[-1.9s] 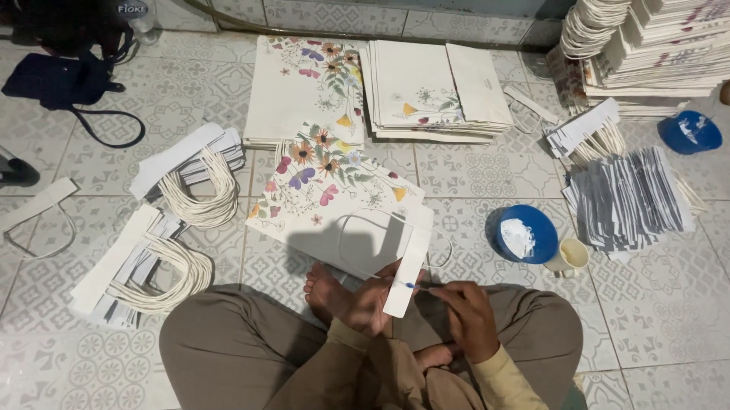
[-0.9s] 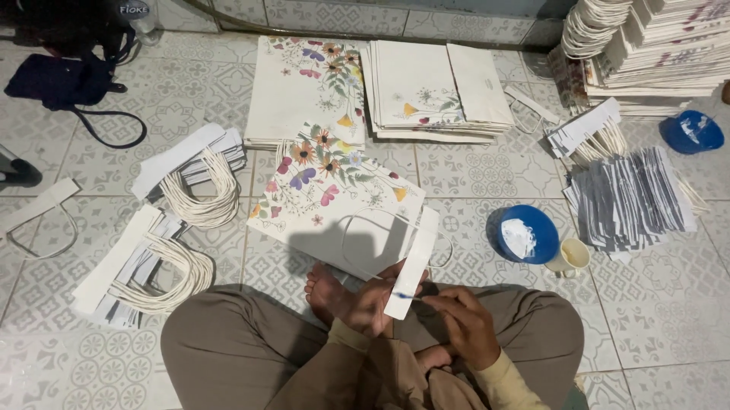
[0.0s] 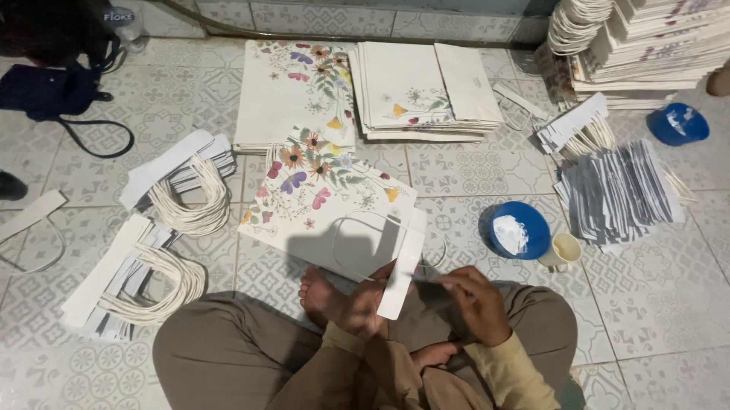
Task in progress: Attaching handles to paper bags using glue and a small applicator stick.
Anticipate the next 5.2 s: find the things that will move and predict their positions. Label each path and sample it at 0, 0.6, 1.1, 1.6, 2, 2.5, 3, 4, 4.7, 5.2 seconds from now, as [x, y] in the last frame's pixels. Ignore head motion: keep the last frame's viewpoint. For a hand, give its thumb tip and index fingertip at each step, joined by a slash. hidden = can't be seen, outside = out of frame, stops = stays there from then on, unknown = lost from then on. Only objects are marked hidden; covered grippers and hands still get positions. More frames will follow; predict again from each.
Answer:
white paper handle with cord loop: [400, 262] [400, 262] [399, 260] [395, 262] [385, 267] [386, 276] [391, 268] [387, 270] stops
small glue applicator stick: [427, 279] [517, 236] [524, 236] [419, 268] [405, 280] [417, 272] [385, 314] [399, 277] [396, 278] [381, 308]
left hand: [382, 321]/[403, 277] [382, 284]/[399, 260] [388, 289]/[403, 263] [382, 278]/[397, 257] [367, 285]/[339, 246] [360, 293]/[341, 263] [361, 280]/[387, 255] [338, 274]/[384, 256] [360, 280]/[385, 252] [360, 275]/[384, 251]
right hand: [452, 285]/[440, 277] [526, 241]/[521, 240] [536, 243]/[535, 238] [441, 270]/[433, 265] [428, 280]/[417, 275] [436, 284]/[429, 275] [411, 316]/[399, 306] [417, 286]/[412, 276] [417, 293]/[410, 281] [407, 319]/[394, 307]

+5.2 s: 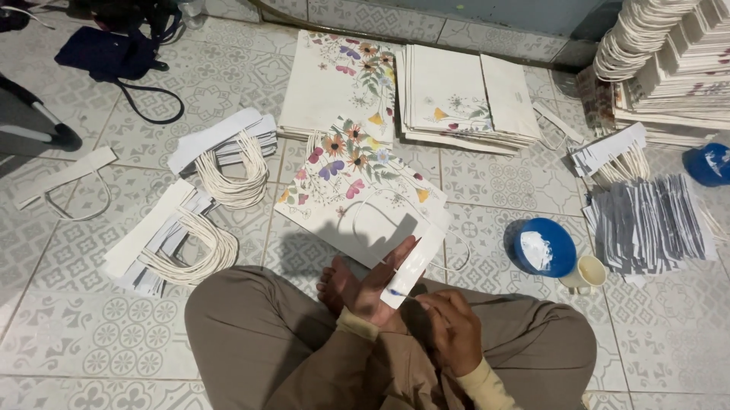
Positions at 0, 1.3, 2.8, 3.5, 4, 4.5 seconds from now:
white paper handle with cord loop: [414, 257] [412, 257] [409, 251] [468, 216] [554, 205] [543, 217]
small glue applicator stick: [408, 296] [423, 287] [541, 247] [536, 251] stops
left hand: [392, 261]/[413, 243] [390, 266]/[409, 243] [386, 300]/[392, 251] [443, 269]/[464, 237] [410, 261]/[415, 248] [394, 247]/[393, 224]
right hand: [431, 310]/[420, 297] [441, 304]/[433, 291] [552, 254]/[546, 245] [495, 230]/[488, 227] [534, 204]/[536, 206] [528, 207]/[529, 205]

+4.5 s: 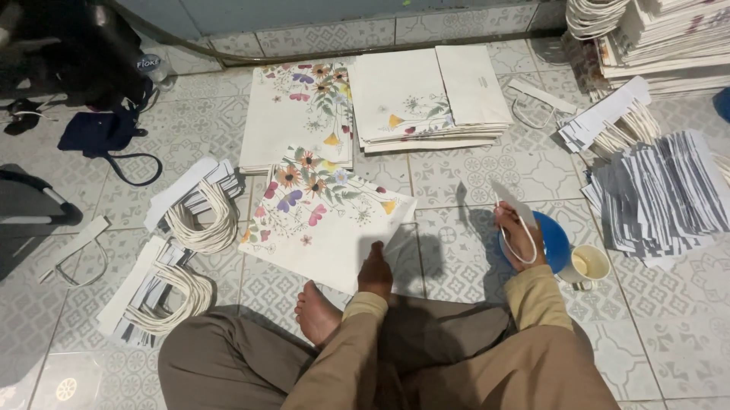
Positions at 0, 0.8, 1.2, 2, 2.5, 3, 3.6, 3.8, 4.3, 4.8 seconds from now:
white paper handle with cord loop: [516, 216] [418, 249] [415, 242] [415, 241] [413, 244] [412, 254] stops
right hand: [497, 208]/[499, 205] [438, 233]/[436, 233] [436, 224]/[433, 221] [437, 219]/[435, 218] [433, 225]/[429, 223] [426, 238]/[418, 233] [432, 240]/[420, 233] [432, 240]/[422, 233] [427, 241]/[419, 235] [426, 240]/[421, 239]

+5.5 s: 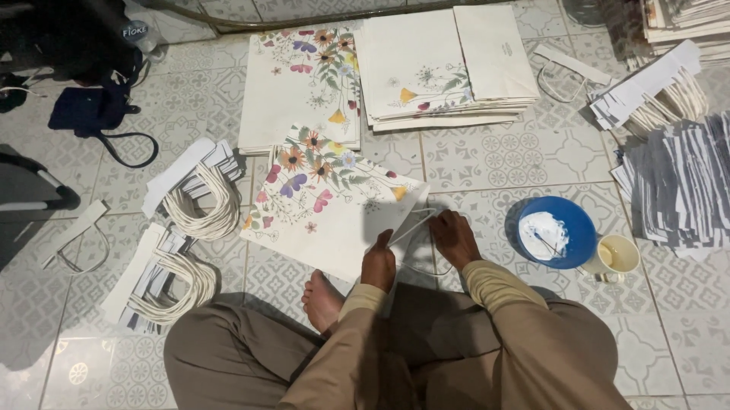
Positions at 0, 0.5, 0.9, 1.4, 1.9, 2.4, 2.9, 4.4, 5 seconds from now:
white paper handle with cord loop: [422, 245] [423, 243] [423, 243] [424, 247] [426, 246] [431, 241] [438, 243] [447, 255] [448, 255]
left hand: [389, 251]/[390, 229] [388, 252]/[390, 230] [391, 252]/[393, 231] [393, 252]/[396, 233] [392, 253]/[395, 233] [397, 257]/[400, 244] [408, 259]/[404, 241] [430, 228]/[425, 201] [431, 231]/[425, 203]
right hand: [436, 230]/[433, 230] [436, 225]/[434, 228] [434, 224]/[437, 222] [416, 266]/[413, 259] [417, 264]/[409, 260] [445, 283]/[432, 261] [459, 239]/[457, 227] [429, 222]/[434, 212] [431, 225]/[433, 218]

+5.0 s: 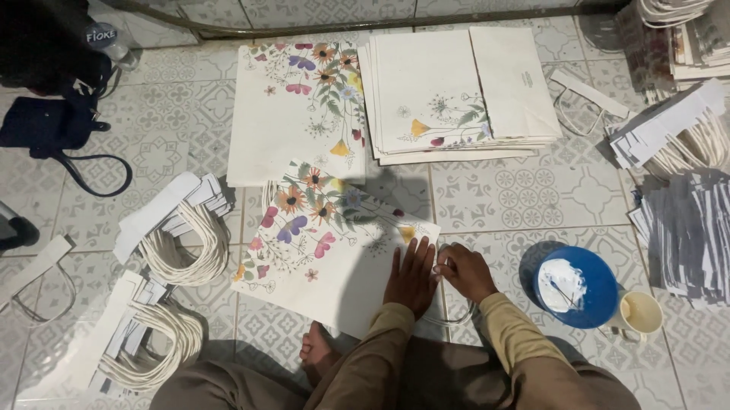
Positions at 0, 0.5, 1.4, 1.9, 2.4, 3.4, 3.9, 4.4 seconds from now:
white paper handle with cord loop: [453, 294] [452, 296] [453, 292] [454, 292] [453, 289] [453, 289] [454, 299] [463, 329]
left hand: [439, 277]/[434, 247] [440, 277]/[433, 247] [441, 276]/[433, 246] [441, 276]/[433, 246] [437, 271]/[431, 247] [423, 308]/[410, 280] [414, 318]/[407, 289] [370, 327]/[325, 312]
right hand: [439, 269]/[441, 262] [439, 270]/[441, 263] [438, 270]/[441, 263] [439, 269]/[440, 263] [436, 248]/[442, 227] [425, 250]/[442, 221] [440, 245]/[439, 229] [464, 264]/[460, 254]

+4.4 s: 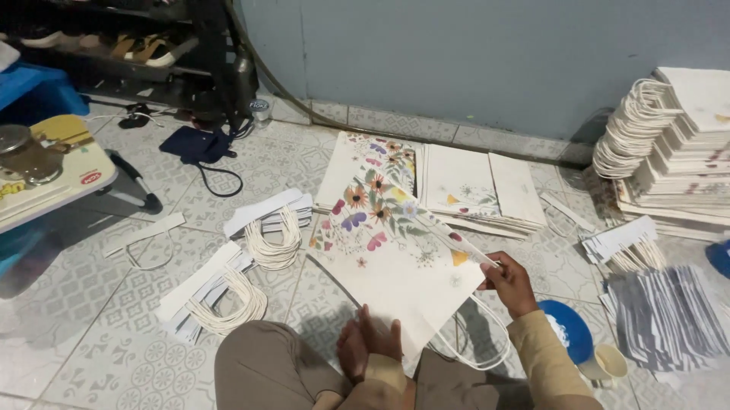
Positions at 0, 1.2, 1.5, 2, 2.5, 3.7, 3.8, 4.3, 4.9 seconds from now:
white paper handle with cord loop: [474, 333] [364, 225] stops
floral paper bag: [394, 264] [376, 166] stops
floral paper bag with folded base: [481, 186] [481, 186] [481, 186] [478, 181] [482, 178] [437, 282] [432, 284] [425, 285] [412, 278]
left hand: [399, 324]/[364, 306] [330, 195]/[324, 181] [357, 181]/[347, 165] [438, 209]/[438, 190] [434, 220]/[433, 202] [367, 305]/[359, 290] [365, 304]/[358, 288] [369, 296]/[350, 276] [246, 288]/[227, 277]
right hand: [484, 266]/[481, 262] [400, 206]/[415, 199] [430, 202]/[438, 192] [543, 218]/[557, 220] [527, 197]/[532, 199] [431, 226]/[425, 217] [424, 228]/[419, 220] [407, 236]/[404, 225] [313, 263]/[303, 255]

